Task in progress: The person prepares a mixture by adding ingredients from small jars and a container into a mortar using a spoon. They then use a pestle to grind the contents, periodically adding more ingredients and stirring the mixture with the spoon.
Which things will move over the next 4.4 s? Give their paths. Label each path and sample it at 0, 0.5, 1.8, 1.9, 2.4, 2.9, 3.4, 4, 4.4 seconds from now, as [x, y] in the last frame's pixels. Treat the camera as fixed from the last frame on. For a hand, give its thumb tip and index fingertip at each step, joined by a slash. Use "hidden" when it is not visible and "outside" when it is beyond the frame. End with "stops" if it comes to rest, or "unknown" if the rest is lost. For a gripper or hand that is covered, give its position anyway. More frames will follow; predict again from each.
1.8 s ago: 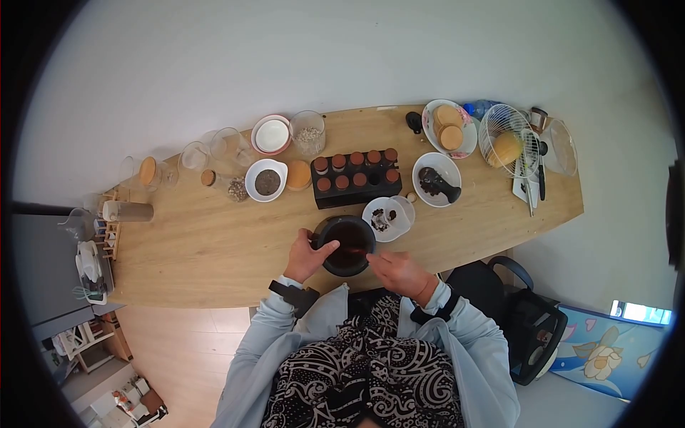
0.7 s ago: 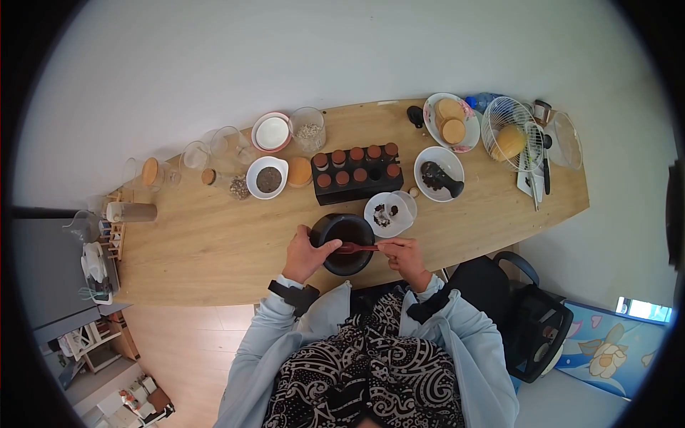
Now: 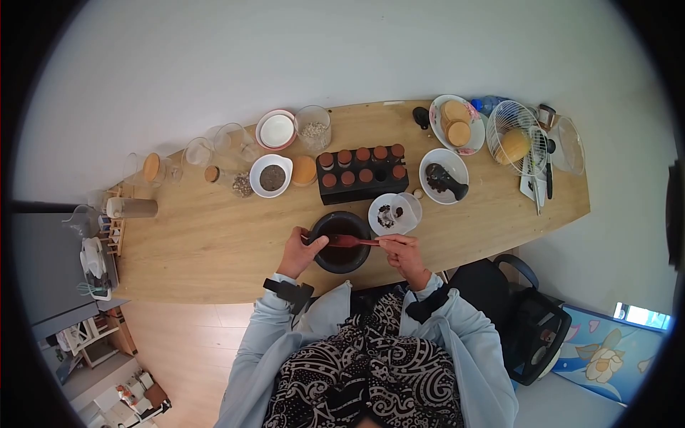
red wooden spoon: [361, 242] [393, 243] [357, 238] [352, 239] [348, 256] [352, 241] [372, 247] [365, 252] [359, 247]
left hand: [326, 238]/[308, 236] [320, 233]/[310, 234] [311, 229]/[315, 235] [311, 229]/[315, 234] [315, 231]/[315, 235] [318, 240]/[311, 241] [322, 242]/[306, 242] [330, 243]/[310, 239] [329, 243]/[309, 240]
right hand: [383, 241]/[377, 240] [417, 248]/[411, 245] [381, 266]/[369, 249] [376, 264]/[363, 246] [369, 273]/[354, 260] [374, 263]/[363, 248] [385, 250]/[382, 248] [385, 248]/[381, 248] [379, 244]/[375, 244]

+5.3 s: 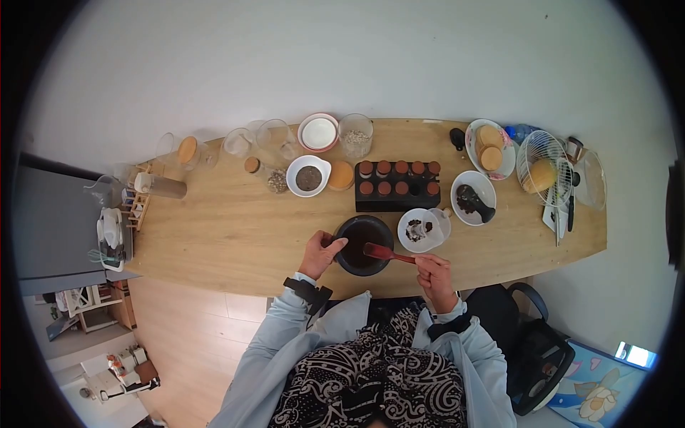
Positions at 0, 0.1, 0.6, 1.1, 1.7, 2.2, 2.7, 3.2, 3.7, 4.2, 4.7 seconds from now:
red wooden spoon: [393, 256] [398, 256] [452, 244] [449, 237] [403, 255] [376, 252] [380, 258] [375, 255] [377, 258] [373, 246] [374, 254]
right hand: [419, 259]/[414, 256] [424, 260]/[419, 256] [477, 256]/[472, 252] [460, 268]/[463, 257] [422, 281]/[418, 267] [397, 275]/[386, 257] [397, 277]/[388, 262] [391, 275]/[385, 265] [392, 272]/[386, 265] [384, 265]/[380, 254] [387, 272]/[382, 260]

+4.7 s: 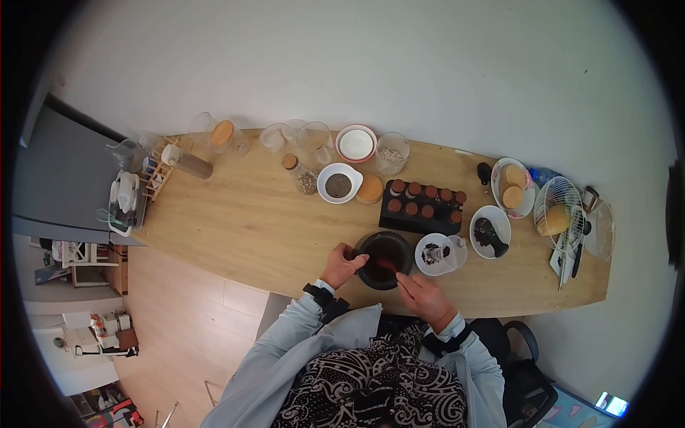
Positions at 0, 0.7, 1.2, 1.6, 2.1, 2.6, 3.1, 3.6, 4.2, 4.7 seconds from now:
red wooden spoon: [393, 269] [407, 271] [399, 271] [394, 266] [400, 271] [465, 275] [468, 267] [421, 278] [386, 278] [378, 270]
black stone mortar: [383, 260] [380, 259] [382, 261] [381, 261] [376, 257] [373, 257] [372, 257] [372, 256] [367, 256] [364, 256]
left hand: [368, 255]/[356, 254] [369, 257]/[350, 248] [373, 258]/[355, 249] [370, 257]/[351, 250] [358, 251]/[347, 249] [354, 251]/[345, 253] [354, 252]/[345, 253] [355, 251]/[345, 253] [348, 248]/[342, 253] [345, 249]/[341, 254]
right hand: [402, 288]/[399, 276] [424, 275]/[421, 273] [418, 274]/[413, 273] [414, 271]/[408, 269] [423, 277]/[417, 274] [485, 290]/[479, 285] [478, 290]/[482, 281] [439, 306]/[438, 294] [399, 296]/[393, 282] [390, 289]/[382, 277]

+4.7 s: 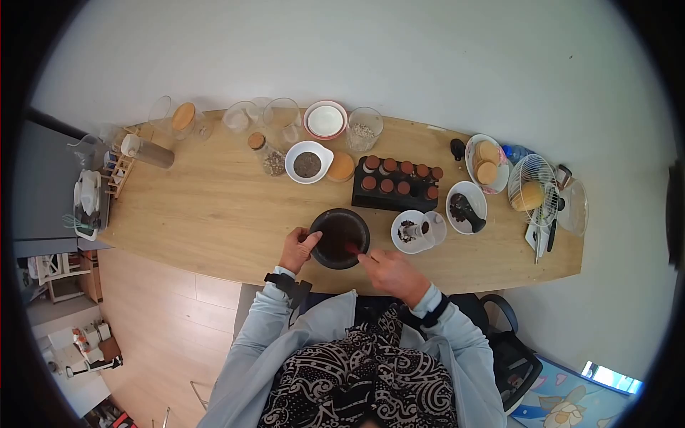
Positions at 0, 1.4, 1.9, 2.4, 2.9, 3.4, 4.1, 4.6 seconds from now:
red wooden spoon: [356, 251] [359, 246] [370, 249] [366, 253] [387, 249] [391, 255] [375, 253] [372, 251]
black stone mortar: [339, 238] [348, 240] [354, 242] stops
left hand: [319, 231]/[315, 237] [329, 237]/[320, 237] [338, 239]/[323, 236] [338, 239]/[322, 236] [338, 237]/[324, 234] [349, 243]/[331, 232] stops
right hand: [371, 271]/[362, 259] [375, 269]/[369, 254] [380, 273]/[377, 257] [379, 275]/[375, 260] [395, 264]/[395, 255] [407, 257]/[402, 256] [396, 254]/[391, 254] [394, 251]/[387, 251]

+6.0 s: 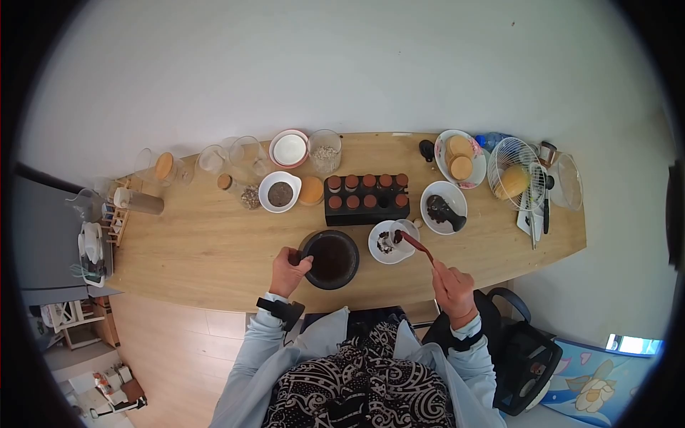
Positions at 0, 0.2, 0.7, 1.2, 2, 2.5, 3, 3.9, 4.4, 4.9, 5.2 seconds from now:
red wooden spoon: [417, 245] [397, 263] [338, 266] [343, 279] [339, 262] [348, 262] [350, 261] [364, 270] [352, 269] [352, 267] [364, 269]
left hand: [311, 257]/[299, 255] [311, 257]/[300, 256] [312, 257]/[298, 255] [312, 257]/[298, 253] [312, 256]/[299, 253] [316, 257]/[300, 252] [318, 257]/[301, 252] [324, 263]/[306, 254] [325, 263]/[306, 255] [319, 260]/[303, 254] [312, 257]/[301, 254]
right hand: [436, 272]/[437, 262] [427, 283]/[426, 273] [361, 286]/[349, 273] [362, 293]/[352, 280] [357, 278]/[351, 265] [361, 288]/[355, 272] [365, 283]/[359, 267] [382, 268]/[377, 270] [373, 267]/[368, 268] [372, 267]/[367, 267] [389, 271]/[382, 269]

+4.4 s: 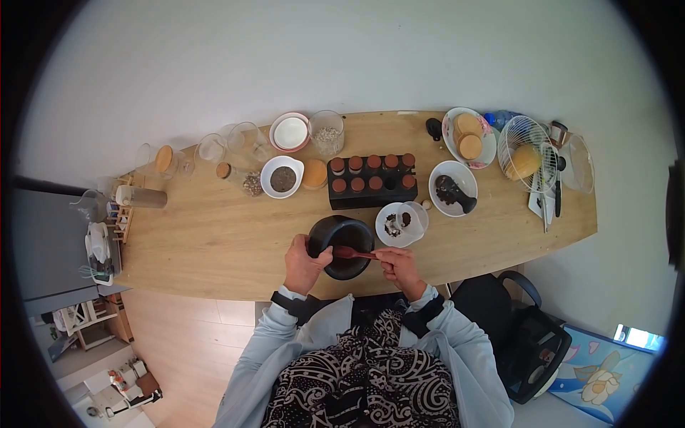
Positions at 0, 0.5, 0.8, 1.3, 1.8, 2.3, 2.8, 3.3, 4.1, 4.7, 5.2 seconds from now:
red wooden spoon: [359, 255] [358, 253] [370, 255] [444, 232] [430, 232] [344, 249] [350, 258] [357, 251] [373, 251] [360, 256] [357, 253]
left hand: [330, 249]/[311, 241] [324, 246]/[308, 241] [317, 243]/[305, 241] [312, 241]/[304, 241] [315, 242]/[304, 240] [316, 242]/[305, 242] [318, 243]/[304, 241] [322, 244]/[306, 241] [327, 247]/[309, 241] stops
right hand: [380, 253]/[375, 254] [380, 252]/[374, 252] [397, 256]/[389, 255] [468, 245]/[462, 241] [450, 263]/[450, 252] [367, 271]/[355, 254] [369, 275]/[358, 261] [377, 277]/[365, 259] [388, 252]/[385, 250] [381, 255]/[376, 256] [379, 252]/[374, 252]

